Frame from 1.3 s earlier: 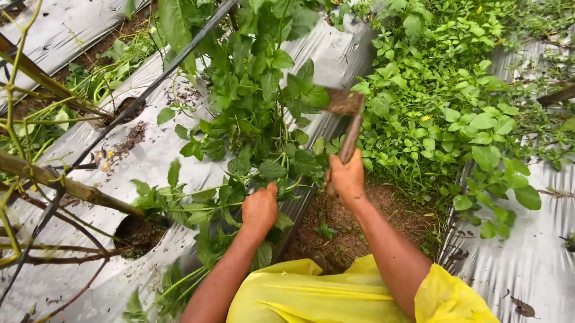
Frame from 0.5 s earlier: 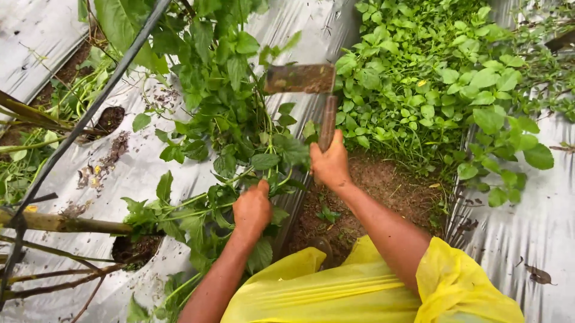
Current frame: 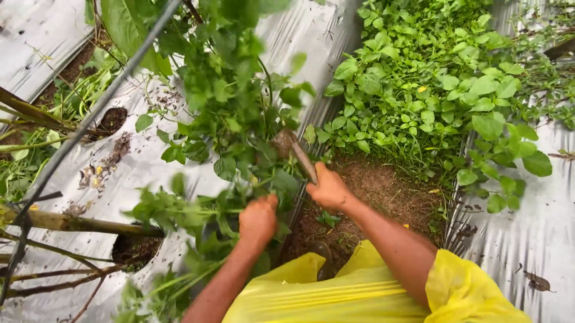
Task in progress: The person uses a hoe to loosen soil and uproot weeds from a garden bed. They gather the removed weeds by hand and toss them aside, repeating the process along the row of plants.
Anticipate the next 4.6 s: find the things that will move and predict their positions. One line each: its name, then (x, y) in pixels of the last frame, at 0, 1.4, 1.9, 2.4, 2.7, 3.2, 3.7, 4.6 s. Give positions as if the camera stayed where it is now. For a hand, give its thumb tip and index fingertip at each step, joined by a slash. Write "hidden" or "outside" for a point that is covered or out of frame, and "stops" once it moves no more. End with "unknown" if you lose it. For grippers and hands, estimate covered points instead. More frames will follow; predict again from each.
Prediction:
short hand hoe with wooden handle: (294, 145) (353, 97) (310, 57) (267, 98) (259, 126) (287, 102) (291, 103) (287, 125)
bunch of leafy green weeds: (211, 215) (189, 192) (190, 194) (176, 194) (169, 177) (198, 191) (198, 196) (199, 198)
left hand: (266, 202)/(269, 205) (240, 184)/(242, 182) (229, 202)/(237, 187) (234, 182)/(247, 159) (246, 144)/(259, 123) (246, 171)/(246, 168) (247, 174)/(249, 175) (248, 180)/(250, 181)
right hand: (306, 186)/(311, 177) (329, 128)/(338, 122) (290, 83)/(299, 82) (276, 139)/(284, 130) (280, 156)/(283, 145) (283, 141)/(291, 137) (288, 143)/(294, 139) (293, 156)/(299, 150)

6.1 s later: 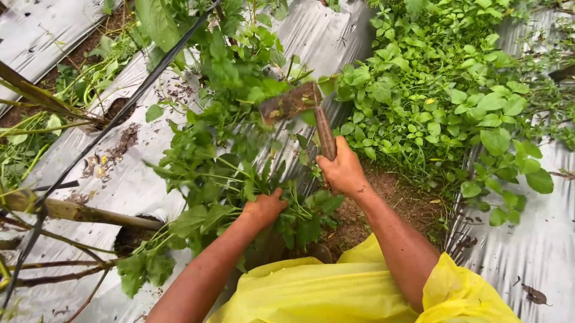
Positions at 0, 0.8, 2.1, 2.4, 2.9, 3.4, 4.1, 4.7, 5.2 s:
short hand hoe with wooden handle: (320, 111) (356, 102) (287, 65) (234, 57) (198, 39) (191, 123) (227, 117) (271, 114) (299, 142)
bunch of leafy green weeds: (229, 193) (226, 172) (201, 169) (201, 170) (200, 172) (173, 166) (163, 149) (185, 164) (188, 181)
left hand: (267, 214)/(285, 203) (266, 189)/(273, 173) (249, 159)/(250, 156) (250, 159)/(251, 159) (249, 161)/(250, 158) (223, 156)/(224, 153) (196, 139)/(194, 123) (242, 162)/(243, 163) (233, 186)/(235, 188)
right hand: (319, 156)/(325, 151) (339, 142)/(344, 136) (277, 114)/(287, 109) (256, 95)/(261, 78) (216, 78)/(218, 66) (228, 122)/(228, 118) (256, 149)/(257, 134) (273, 151)/(279, 144) (301, 180)/(305, 173)

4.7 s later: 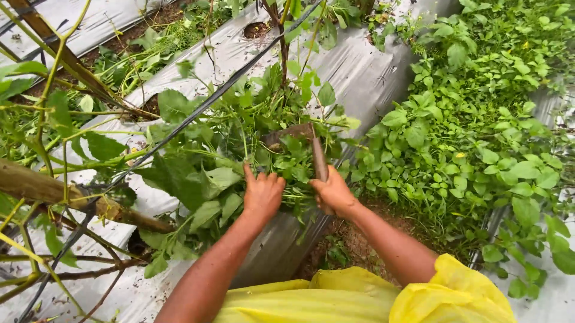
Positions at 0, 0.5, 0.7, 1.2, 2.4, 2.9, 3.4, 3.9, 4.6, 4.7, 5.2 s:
short hand hoe with wooden handle: (315, 144) (341, 179) (331, 131) (273, 121) (343, 127) (379, 147) (396, 150) (466, 161) (502, 161) (521, 176) outside
bunch of leafy green weeds: (220, 175) (220, 193) (202, 192) (194, 186) (237, 201) (282, 197) (283, 187) (327, 191) (371, 199) (391, 210) (465, 249)
left hand: (276, 184)/(275, 185) (263, 207)/(263, 208) (242, 196)/(240, 192) (233, 184)/(235, 146) (288, 219)/(289, 213) (315, 236)/(325, 235) (313, 222)/(320, 219) (371, 234)/(382, 231) (425, 257)/(438, 264) (437, 264)/(456, 267) (471, 272)/(500, 275)
right hand: (310, 181)/(315, 174) (338, 218)/(341, 210) (312, 175)/(320, 166) (278, 163)/(282, 154) (328, 172)/(335, 167) (362, 196)/(368, 188) (367, 197)/(375, 191) (408, 198)/(421, 192) (442, 194)/(455, 190) (460, 207)/(473, 198) outside

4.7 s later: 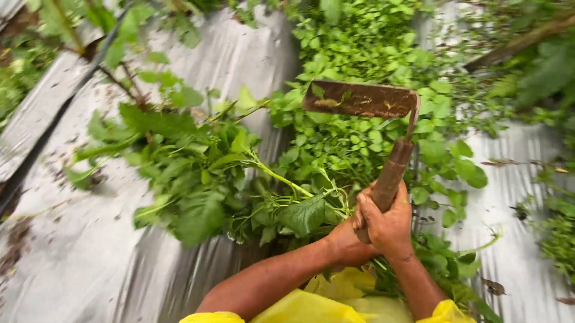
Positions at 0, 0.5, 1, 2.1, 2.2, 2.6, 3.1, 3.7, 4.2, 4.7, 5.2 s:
short hand hoe with wooden handle: (404, 144) outside outside outside outside outside outside outside (490, 304) (412, 274) (393, 271)
bunch of leafy green weeds: (314, 206) (391, 215) (384, 217) (450, 226) (422, 221) (367, 189) (349, 195) (349, 197) (347, 202) (339, 199) (334, 197)
left hand: (371, 244)/(388, 239) (403, 236)/(426, 227) (392, 234)/(409, 217) (476, 224)/(466, 215) (437, 216)/(433, 209) (382, 208)/(380, 196) (355, 197)/(357, 190) (353, 202)/(355, 191) (354, 207)/(355, 197) (347, 206)/(350, 198) (349, 205)/(345, 200)
right hand: (363, 196)/(372, 181) (494, 259)/(514, 261) outside outside outside outside (441, 317)/outside (434, 315)/(450, 322) (425, 297)/(444, 299) (386, 303)/(396, 301) (375, 301)/(383, 293)

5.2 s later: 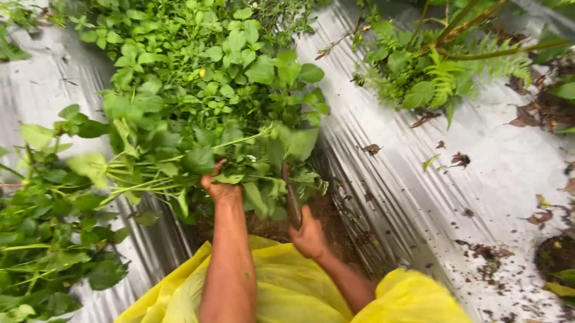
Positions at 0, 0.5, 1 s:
short hand hoe with wooden handle: (290, 190) (335, 136) (304, 173)
bunch of leafy green weeds: (211, 166) (230, 183) (245, 192)
left hand: (227, 163)/(224, 161) (233, 178)/(224, 189) (247, 188)/(248, 195)
right hand: (289, 223)/(293, 213) (314, 168)/(318, 169) (293, 200)/(298, 192)

